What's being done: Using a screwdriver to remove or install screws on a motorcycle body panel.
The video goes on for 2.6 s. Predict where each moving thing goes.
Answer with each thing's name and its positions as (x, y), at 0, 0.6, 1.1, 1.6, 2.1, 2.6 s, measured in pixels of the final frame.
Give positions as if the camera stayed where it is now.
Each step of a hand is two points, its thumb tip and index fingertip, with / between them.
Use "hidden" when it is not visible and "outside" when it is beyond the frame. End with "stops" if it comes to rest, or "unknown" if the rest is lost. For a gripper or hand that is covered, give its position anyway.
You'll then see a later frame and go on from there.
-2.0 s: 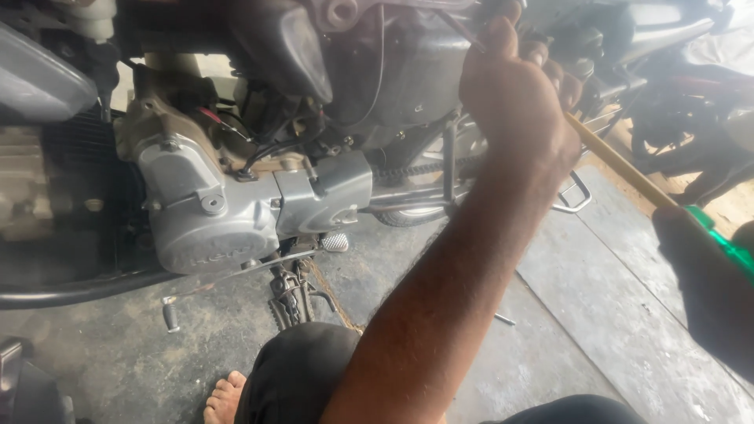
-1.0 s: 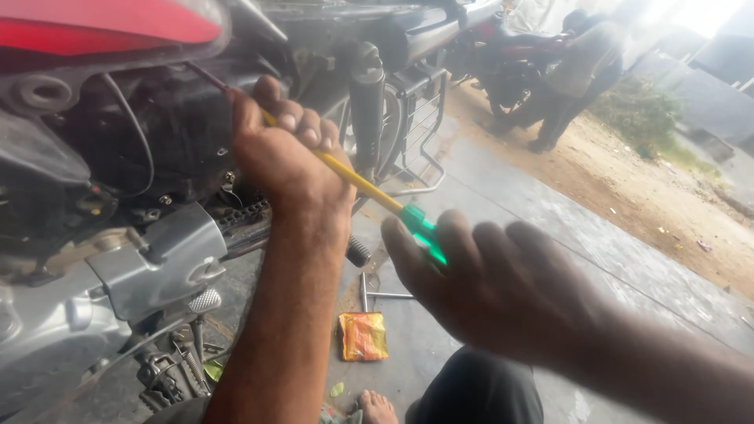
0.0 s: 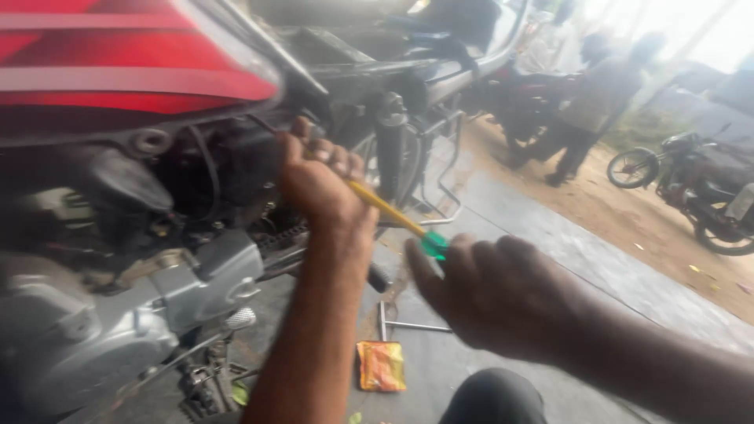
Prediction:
long yellow screwdriver with green handle: (375, 201) (383, 191) (450, 179) (446, 196) (409, 194) (408, 193)
left hand: (291, 139)/(310, 119) (310, 157)/(340, 139) (433, 140)/(436, 146) (453, 164)/(438, 167) (473, 184)/(436, 186) (462, 178)/(442, 178)
right hand: (445, 282)/(418, 244) (479, 261)/(459, 224) (485, 209)/(494, 208) (493, 245)/(506, 254) (458, 255)/(453, 206) (461, 258)/(467, 209)

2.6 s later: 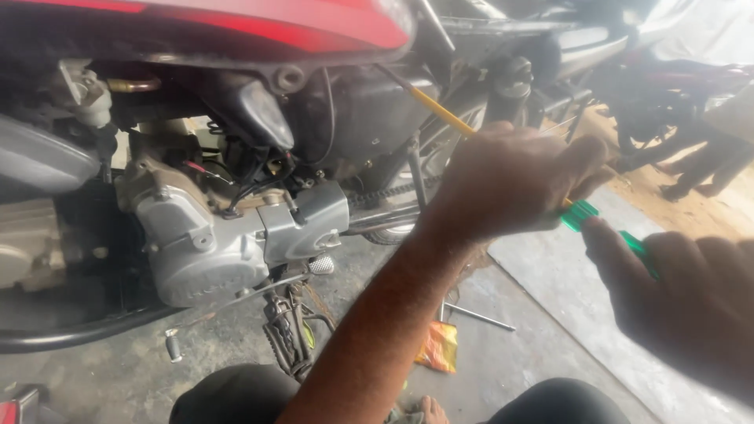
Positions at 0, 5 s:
long yellow screwdriver with green handle: (530, 177) (503, 148)
left hand: (605, 170)/(578, 166) (588, 248)/(526, 230)
right hand: (581, 260)/(599, 206) (680, 298)/(653, 271)

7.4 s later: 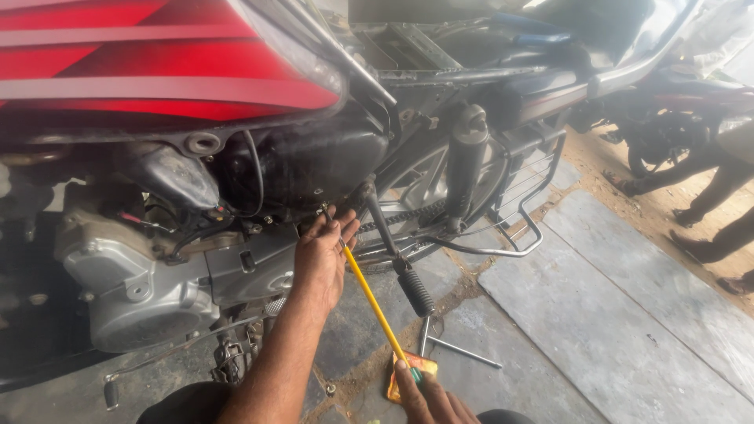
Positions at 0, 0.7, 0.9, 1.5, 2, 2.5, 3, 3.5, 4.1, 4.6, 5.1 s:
long yellow screwdriver with green handle: (376, 309) (384, 292) (381, 307) (383, 303) (381, 297) (377, 297) (375, 291) (371, 300) (378, 290) (368, 293) (374, 298)
left hand: (335, 222)/(334, 206) (333, 219)/(355, 215) (329, 222)/(347, 229) (334, 222)/(355, 217) (330, 226)/(351, 219) (331, 221)/(351, 212) (332, 220)/(351, 207) (321, 222)/(341, 210) (332, 211)/(346, 214) (326, 216)/(350, 213) (330, 216)/(355, 215)
right hand: (400, 395)/(401, 355) (410, 367)/(414, 341) (410, 378)/(425, 338) (407, 379)/(420, 332) (400, 397)/(416, 346) (398, 381)/(414, 332) (395, 360)/(393, 330) (433, 365)/(442, 326) (433, 341)/(415, 316) outside outside/(751, 203)

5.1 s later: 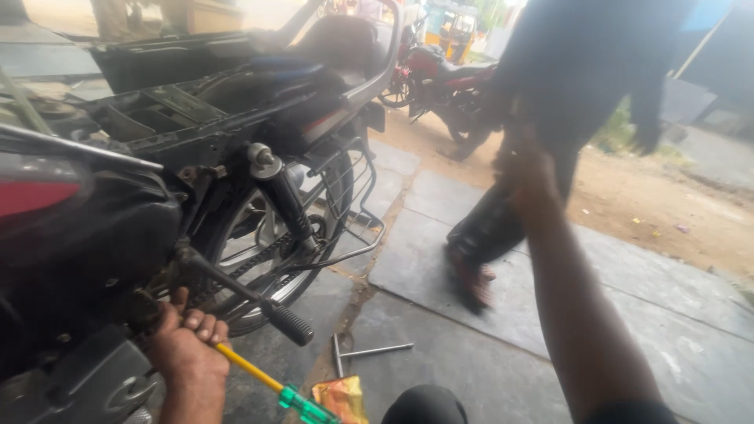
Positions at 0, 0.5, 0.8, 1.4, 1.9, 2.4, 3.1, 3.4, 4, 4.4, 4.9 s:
left hand: (156, 308)/(184, 294) (155, 315)/(181, 299) (157, 335)/(191, 308) (173, 323)/(195, 305) (178, 328)/(198, 316) (206, 328)/(209, 331) (228, 346)/(222, 352) (224, 351)/(225, 345) (224, 344)/(225, 342) (221, 333)/(233, 330) (223, 328)/(238, 320)
right hand: (516, 140)/(495, 146) outside/(273, 410) (309, 403)/(301, 377) outside/(276, 390) (304, 389)/(290, 381) outside/(268, 404) outside/(275, 390) (283, 420)/(288, 375) outside/(287, 366) (292, 407)/(280, 362) (287, 411)/(278, 370)

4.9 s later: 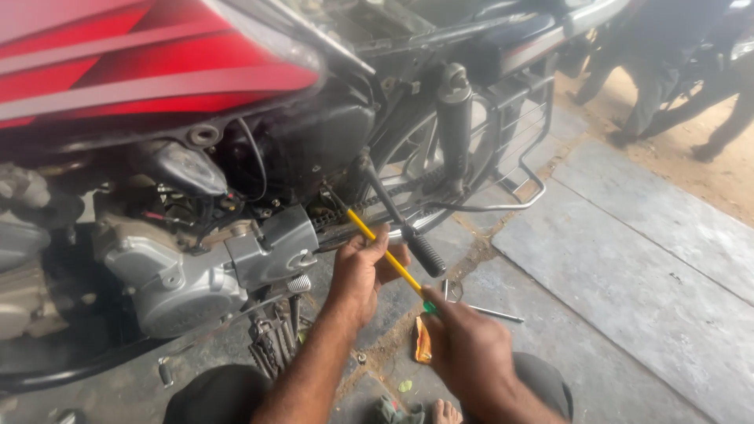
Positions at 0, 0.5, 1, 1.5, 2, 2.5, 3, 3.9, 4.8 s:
long yellow screwdriver with green handle: (395, 265) (391, 262) (397, 268) (378, 274) (377, 259) (350, 292) (341, 292) (347, 301) (344, 288)
left hand: (383, 232)/(392, 230) (363, 230)/(374, 223) (384, 238)/(400, 239) (329, 198)/(337, 194) (334, 194)/(339, 186) (297, 218)/(291, 205) (291, 220)/(293, 208) (306, 230)/(326, 220) (307, 234)/(316, 237)
right hand: (426, 319)/(425, 282) (431, 318)/(423, 283) (441, 330)/(442, 301) (403, 328)/(410, 298) (407, 325)/(410, 306) (396, 372)/(388, 329) (387, 369)/(379, 333) (384, 372)/(387, 340) (379, 349)/(381, 329)

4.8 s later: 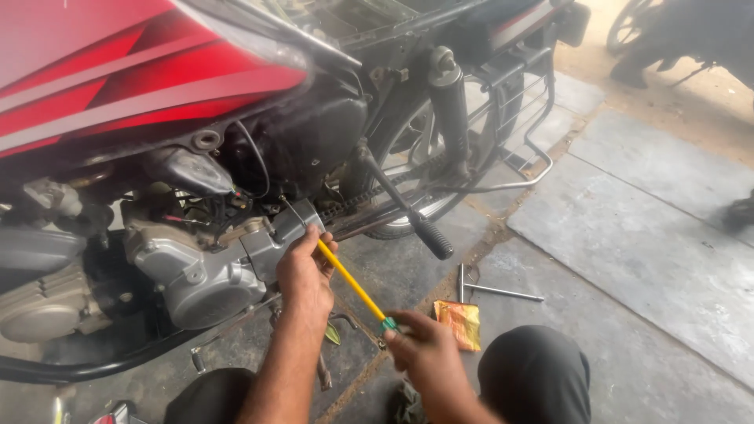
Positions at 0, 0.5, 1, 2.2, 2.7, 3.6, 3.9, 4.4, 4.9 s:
left hand: (311, 229)/(320, 230) (330, 245)/(331, 249) (330, 257)/(341, 250) (359, 247)/(354, 258) (350, 259)/(351, 265) (358, 258)/(362, 266) (356, 260)/(356, 263) (358, 259)/(366, 262) (360, 266)/(368, 252)
right hand: (386, 333)/(388, 315) (402, 309)/(404, 288) (372, 353)/(378, 304) (386, 345)/(394, 311) (399, 325)/(411, 294) (393, 324)/(391, 303) (370, 344)/(387, 290) (403, 318)/(401, 299) (397, 334)/(408, 282)

